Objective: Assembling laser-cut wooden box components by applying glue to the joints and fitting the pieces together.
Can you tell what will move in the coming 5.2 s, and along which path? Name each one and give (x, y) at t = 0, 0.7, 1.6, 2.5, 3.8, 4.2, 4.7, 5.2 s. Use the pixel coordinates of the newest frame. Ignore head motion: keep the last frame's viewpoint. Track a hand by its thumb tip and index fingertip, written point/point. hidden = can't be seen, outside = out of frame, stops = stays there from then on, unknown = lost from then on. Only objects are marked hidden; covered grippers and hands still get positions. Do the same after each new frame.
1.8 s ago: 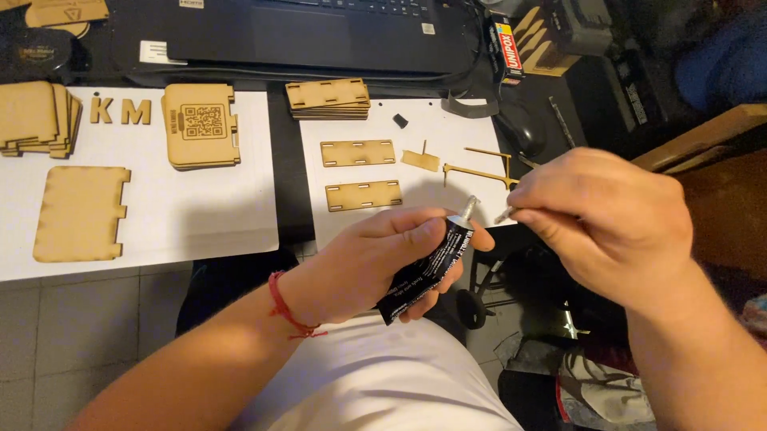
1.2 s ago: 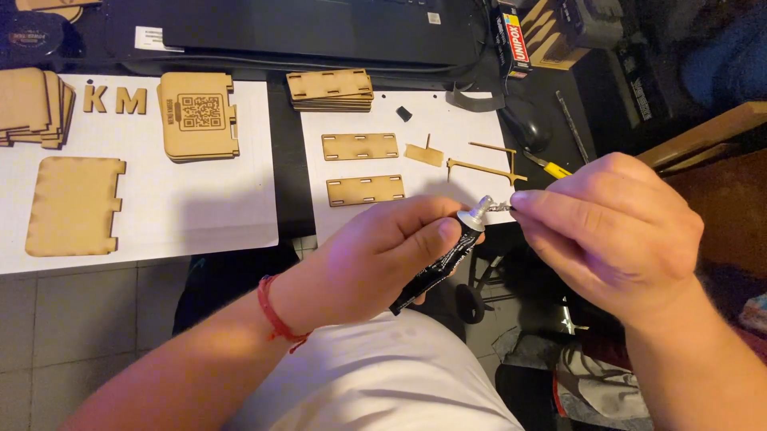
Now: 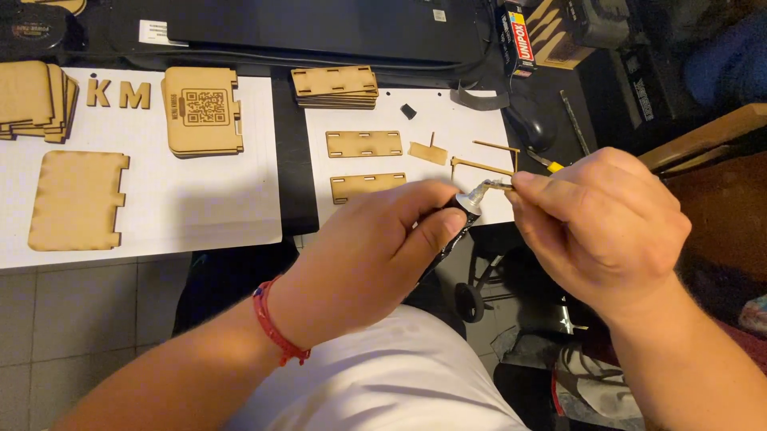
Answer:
black glue tube with metal nozzle: (448, 239) (421, 244) (405, 222) (298, 192) (353, 190) (347, 180) (386, 183) (395, 191)
thin wooden glue applicator stick: (502, 187) (476, 144) (461, 141) (409, 192) (396, 185) (400, 182) (421, 186) (421, 185)
left hand: (457, 216)/(434, 237) (436, 196)/(403, 230) (407, 192)/(399, 207) (320, 201)/(323, 180) (353, 199)/(348, 182) (354, 188)/(345, 173) (390, 188)/(397, 164) (390, 193)/(406, 172)
right hand: (510, 187)/(522, 185) (489, 137)/(497, 146) (479, 142)/(471, 148) (427, 207)/(425, 208) (410, 188)/(411, 184) (419, 178)/(417, 189) (425, 186)/(418, 199) (430, 182)/(424, 192)

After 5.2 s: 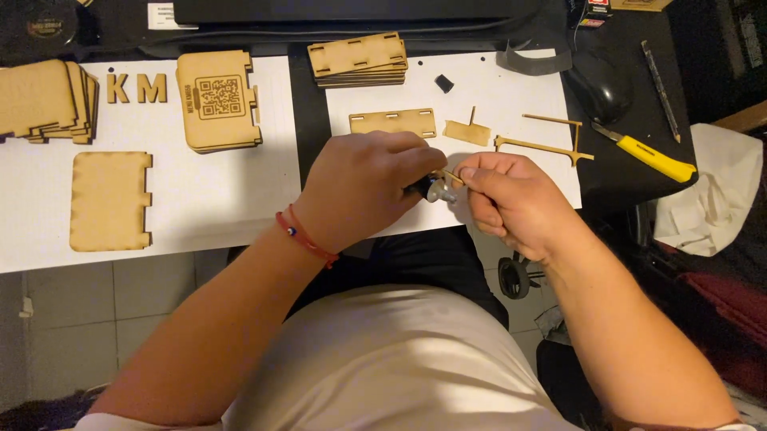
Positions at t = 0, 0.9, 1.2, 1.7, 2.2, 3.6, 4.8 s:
black glue tube with metal nozzle: (423, 187) (377, 149) (379, 170) (379, 220) (357, 222) (329, 213) (342, 199)
thin wooden glue applicator stick: (454, 177) (454, 182) (441, 187) (425, 211) (429, 210) stops
left hand: (417, 189)/(435, 166) (402, 146)/(379, 166) (387, 174)/(376, 172) (366, 195)/(371, 193) (349, 193)/(337, 195) (325, 216)/(367, 185) (346, 194)/(365, 187)
right hand: (465, 173)/(457, 185) (470, 190)/(463, 190) (456, 184)/(450, 186) (427, 206)/(436, 208) (434, 203)/(438, 205) (442, 203)/(441, 207) (443, 207)/(431, 175)

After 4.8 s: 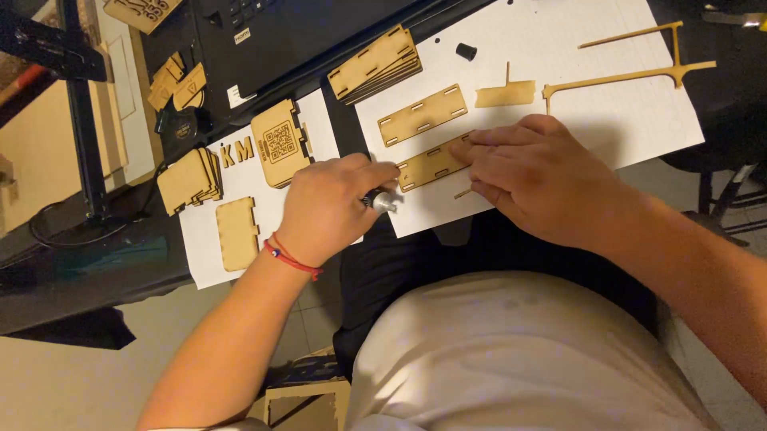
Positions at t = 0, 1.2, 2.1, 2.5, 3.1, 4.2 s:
black glue tube with metal nozzle: (374, 199) (402, 181) (378, 158) (389, 146) (476, 131) (508, 175)
thin wooden glue applicator stick: (464, 193) (465, 195) (517, 96) (523, 79) hidden (502, 97)
left hand: (378, 193)/(393, 183) (395, 185)/(422, 176) (426, 161)/(421, 144) (432, 147)/(437, 131) (507, 158)/(522, 145) (443, 157)/(464, 143)
right hand: (474, 184)/(453, 154) (476, 185)/(459, 156) (527, 97)/(528, 94) (540, 87)/(531, 79) (470, 127)/(466, 100) (493, 164)/(519, 142)

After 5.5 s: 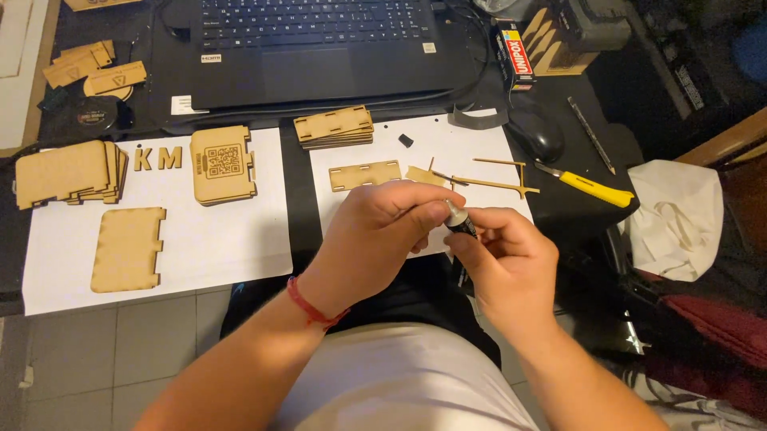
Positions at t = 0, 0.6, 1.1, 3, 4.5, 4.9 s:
black glue tube with metal nozzle: (463, 226) (486, 266) (529, 245) (579, 229) (557, 416) (508, 381)
left hand: (441, 206)/(462, 202) (430, 217)/(435, 204) (427, 152)/(442, 146) outside (524, 408)/(544, 422) (487, 392)/(498, 423)
right hand: (452, 234)/(462, 213) (498, 229)/(452, 237) (545, 213)/(506, 207) (582, 201)/(556, 203) (503, 391)/(506, 343) (463, 350)/(449, 323)

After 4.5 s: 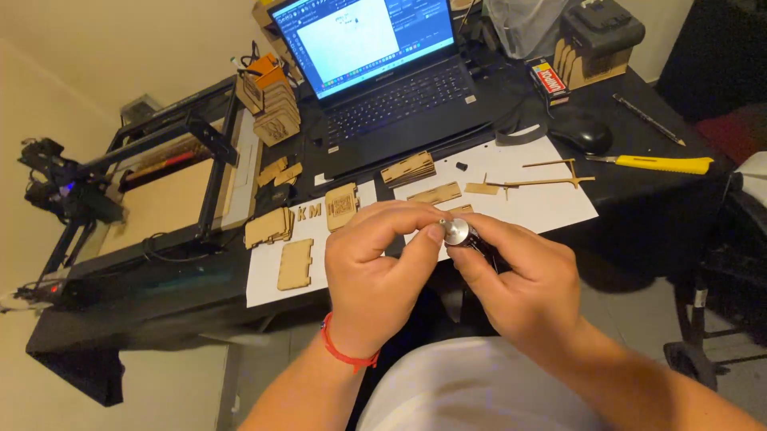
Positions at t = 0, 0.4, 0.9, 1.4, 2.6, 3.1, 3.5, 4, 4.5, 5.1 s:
black glue tube with metal nozzle: (476, 245) (461, 244) (480, 197) (466, 199) (460, 215) (460, 221) (453, 210) (442, 196) (450, 202) (625, 243)
left hand: (433, 223)/(443, 227) (422, 225)/(425, 234) (416, 195)/(426, 224) (443, 182)/(441, 176) (441, 203)/(436, 194) (424, 213)/(427, 211) (421, 207)/(420, 206) (409, 188)/(406, 190) (404, 158)/(414, 171) outside
right hand: (455, 246)/(450, 217) (448, 245)/(439, 232) (474, 189)/(472, 173) (450, 203)/(463, 178) (439, 215)/(447, 188) (433, 221)/(446, 197) (432, 217)/(444, 188) (433, 210)/(435, 191) (448, 175)/(429, 178) (637, 213)/(613, 212)

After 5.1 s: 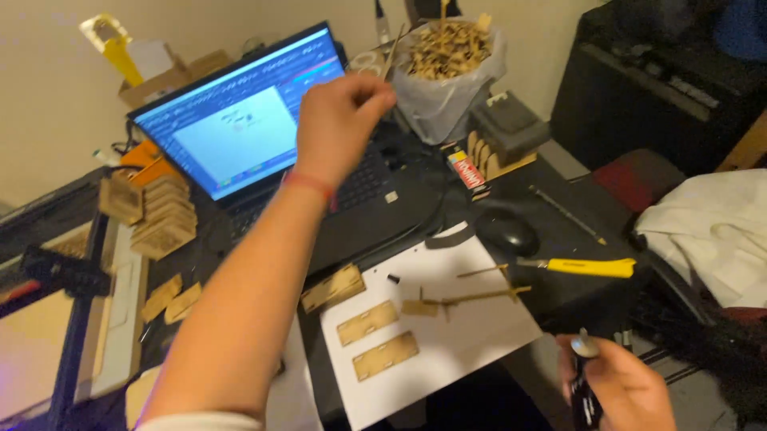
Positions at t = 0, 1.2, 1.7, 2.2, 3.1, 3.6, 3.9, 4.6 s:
black glue tube with metal nozzle: (584, 389) (444, 346) outside outside outside outside outside outside
left hand: (388, 99)/(391, 100) (411, 308)/(419, 305) (275, 426)/(285, 426) outside outside outside outside outside
right hand: (590, 355)/(562, 340) (447, 311)/(412, 344) outside outside outside/(312, 426) outside outside outside

